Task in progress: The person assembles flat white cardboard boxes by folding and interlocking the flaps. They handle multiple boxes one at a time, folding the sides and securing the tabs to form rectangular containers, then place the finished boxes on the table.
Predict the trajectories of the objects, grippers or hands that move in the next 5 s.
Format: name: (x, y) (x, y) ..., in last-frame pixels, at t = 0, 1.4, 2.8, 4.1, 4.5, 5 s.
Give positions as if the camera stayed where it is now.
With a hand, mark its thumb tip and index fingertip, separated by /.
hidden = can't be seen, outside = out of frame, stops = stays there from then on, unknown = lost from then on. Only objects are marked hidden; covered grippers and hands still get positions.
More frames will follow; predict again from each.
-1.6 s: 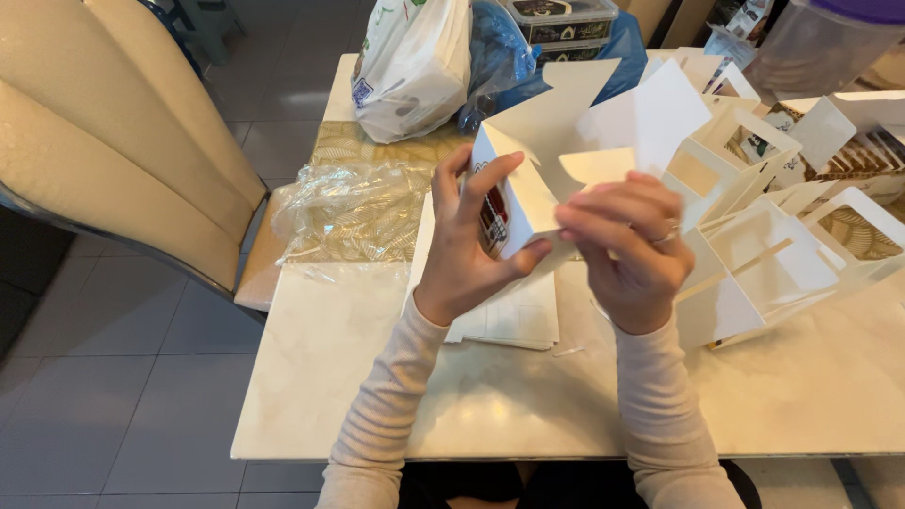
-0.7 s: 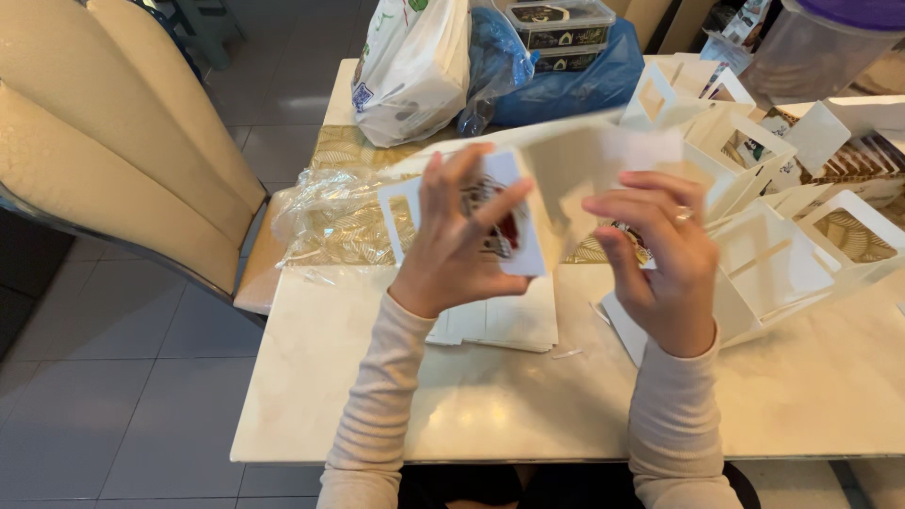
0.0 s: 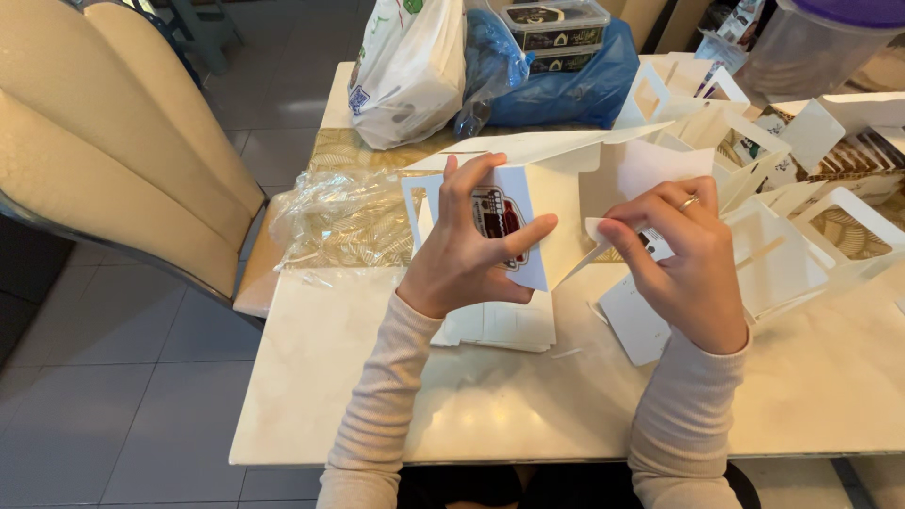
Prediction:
white cardboard box with window handles: (537, 212) (517, 236) (540, 261) (518, 197) (521, 205) (520, 232)
left hand: (528, 287)/(550, 222) (452, 223)/(475, 165) (521, 350)/(531, 231) (533, 277)/(488, 178) (540, 253)/(482, 157) (536, 244)/(500, 166)
right hand: (604, 228)/(614, 221) (572, 226)/(564, 170) (588, 257)/(599, 235) (567, 242)/(570, 229) (535, 229)/(549, 213) (517, 234)/(524, 226)

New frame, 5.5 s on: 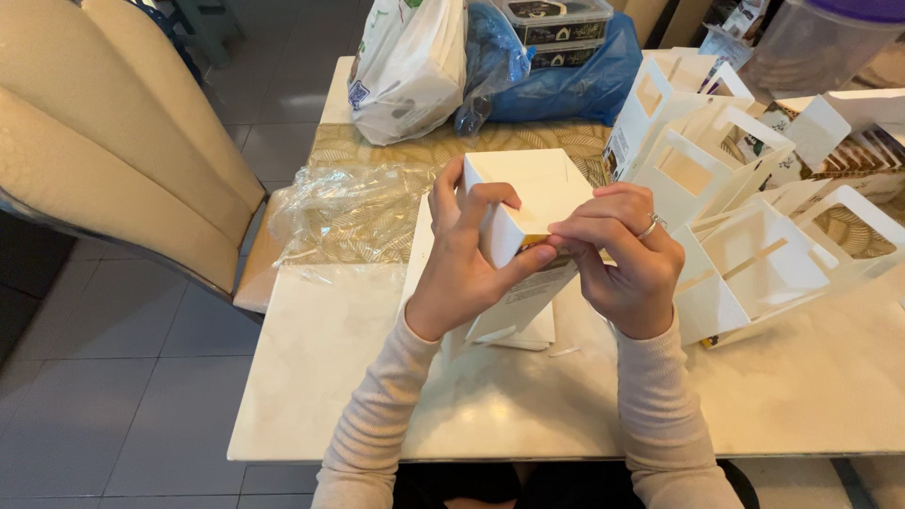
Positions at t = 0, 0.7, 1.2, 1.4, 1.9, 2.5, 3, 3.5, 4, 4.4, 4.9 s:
white cardboard box with window handles: (523, 233) (528, 230) (546, 240) (545, 244) (527, 244) (525, 238) (522, 234) (525, 244) (519, 236) stops
left hand: (552, 260)/(511, 197) (528, 246)/(494, 195) (539, 313)/(557, 227) (539, 317)/(559, 229) (539, 318)/(560, 228) (542, 315)/(560, 221) (544, 309)/(554, 215) (543, 320)/(574, 228) (541, 308)/(560, 218) (536, 312)/(563, 221) (530, 310)/(566, 227)
right hand: (549, 229)/(559, 226) (576, 218)/(600, 216) (586, 218)/(586, 203) (583, 223)/(586, 212) (577, 223)/(582, 215) (577, 217)/(581, 207) (574, 215)/(581, 207) (589, 221)/(600, 214) (576, 221)/(583, 213) (573, 222)/(586, 218) (593, 220)/(603, 213)

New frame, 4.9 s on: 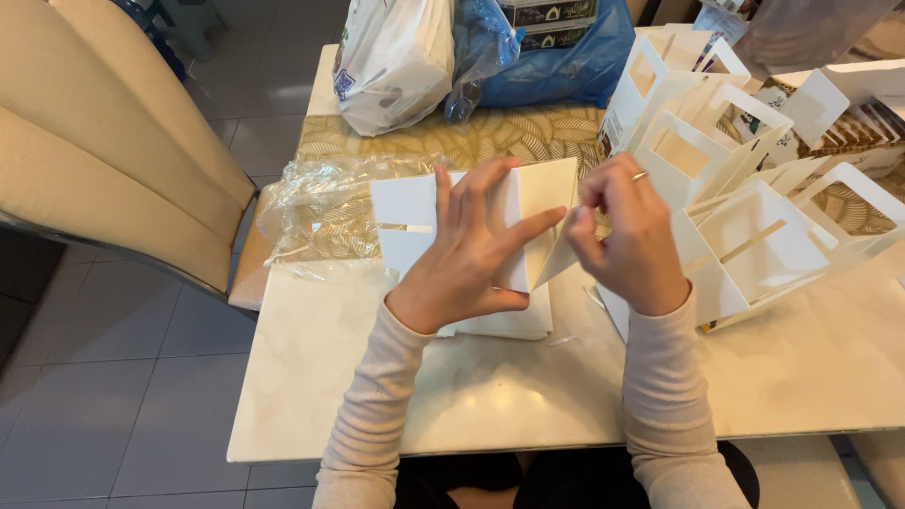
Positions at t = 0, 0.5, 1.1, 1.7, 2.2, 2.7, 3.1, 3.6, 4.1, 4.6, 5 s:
white cardboard box with window handles: (506, 226) (498, 197) (502, 173) (500, 171) (494, 158) (498, 159) (507, 171) (499, 187) (513, 195) (530, 221) (444, 123)
left hand: (524, 301)/(558, 215) (492, 281)/(471, 164) (506, 254)/(475, 165) (518, 255)/(478, 173) (520, 255)/(504, 196) (526, 259)/(519, 205) (519, 263)/(490, 187) (519, 276)/(517, 192) (511, 279)/(500, 170) (513, 303)/(511, 187) (464, 210)/(342, 114)
right hand: (586, 207)/(596, 199) (616, 183)/(608, 160) (574, 194)/(580, 177) (564, 201)/(568, 195) (560, 190)/(578, 183) (560, 186)/(580, 192) (538, 195)/(586, 149) (533, 200)/(578, 135) (597, 188)/(603, 141) (548, 282)/(572, 144) (620, 160)/(627, 141)

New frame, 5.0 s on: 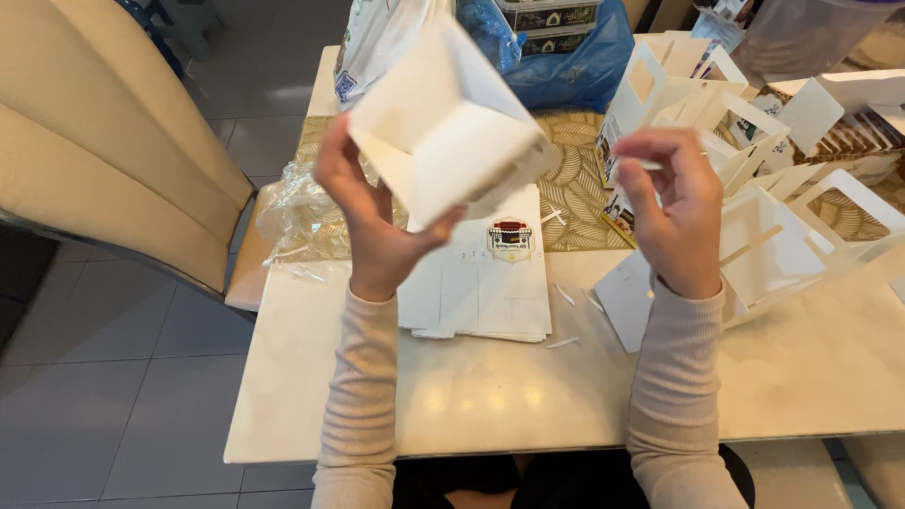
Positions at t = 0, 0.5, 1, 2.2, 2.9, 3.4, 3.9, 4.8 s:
white cardboard box with window handles: (445, 127) (445, 163) (570, 230) (588, 243) (573, 173) (626, 209) (628, 217) (628, 217)
white cardboard box with window handles: (733, 266) (733, 266) (733, 266) (733, 266) (733, 266) (733, 266) (852, 472) outside
left hand: (465, 214)/(344, 119) (351, 161)/(401, 132) (454, 214)/(473, 147) (530, 280)/(522, 173) (495, 213)/(551, 231) (580, 288)/(561, 259) (729, 377)/(761, 357) (738, 326)/(741, 236)
right hand: (618, 164)/(625, 146) (595, 222)/(581, 211) (573, 241)/(565, 214) (541, 225)/(543, 196) (622, 234)/(656, 161) (674, 215)/(711, 181) (618, 321)/(628, 295) outside

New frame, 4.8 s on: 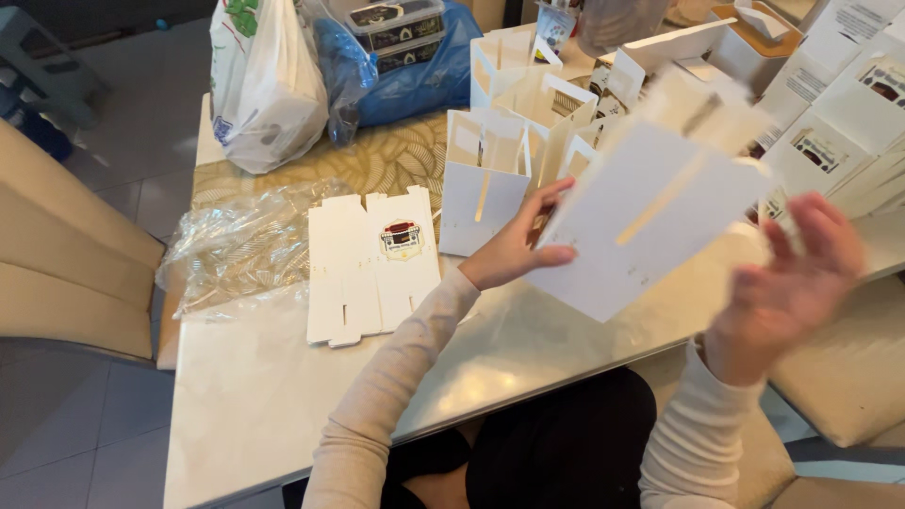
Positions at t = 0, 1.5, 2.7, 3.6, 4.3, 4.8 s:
white cardboard box with window handles: (484, 187) (517, 203) (524, 234) (513, 273) (511, 257) (500, 265)
white cardboard box with window handles: (643, 205) (681, 181) (628, 108) (506, 158) (495, 179) (519, 187)
left hand: (570, 256)/(569, 182) (468, 189)/(455, 168) (499, 210)/(489, 166) (501, 238)/(454, 171) (547, 291)/(459, 246) (533, 277)/(449, 243)
right hand: (749, 264)/(833, 220) (660, 248)/(661, 204) (594, 194)/(606, 130) (570, 181)/(572, 156) (521, 181)/(541, 82) (560, 226)/(575, 99)

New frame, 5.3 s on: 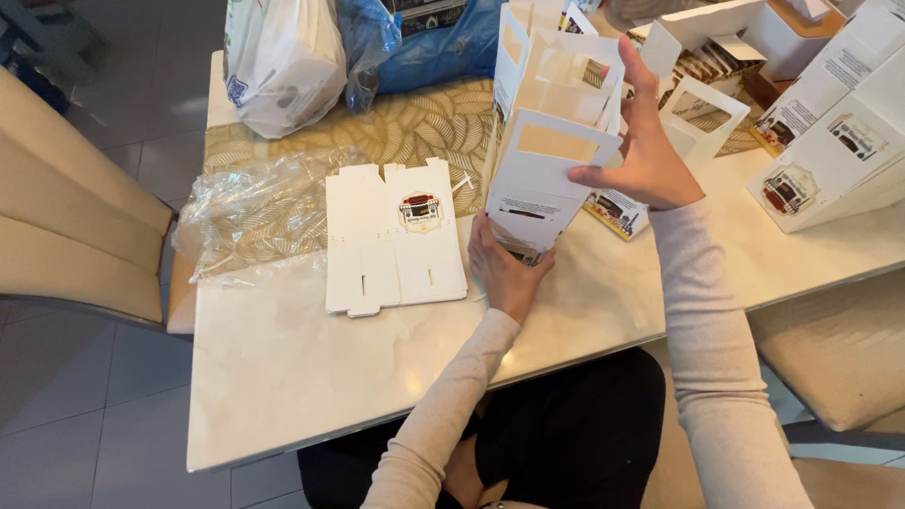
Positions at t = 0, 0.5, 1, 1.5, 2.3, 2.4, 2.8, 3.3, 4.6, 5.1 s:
white cardboard box with window handles: (552, 153) (549, 147) (531, 141) (520, 132) (532, 143) (534, 143) (534, 144) (536, 138) (531, 177) (530, 178)
white cardboard box with window handles: (672, 153) (672, 153) (672, 153) (672, 153) (672, 153) (672, 153) (672, 153) (663, 143) (606, 46) (581, 62)
left hand: (552, 254)/(481, 214) (553, 255)/(473, 215) (556, 250)/(471, 213) (564, 215)/(464, 184) (564, 222)/(470, 192) (564, 224)/(470, 194) (565, 225)/(474, 196) (572, 225)/(472, 199) (487, 110)/(479, 74) (488, 112)/(496, 70)
right hand: (564, 176)/(624, 38) (565, 168)/(613, 29) (583, 168)/(623, 61) (609, 188)/(602, 170) (563, 146)/(582, 152) (563, 144)/(583, 150) (650, 141)/(671, 118) (630, 192)/(713, 141) (607, 123)/(615, 46) (636, 96)/outside

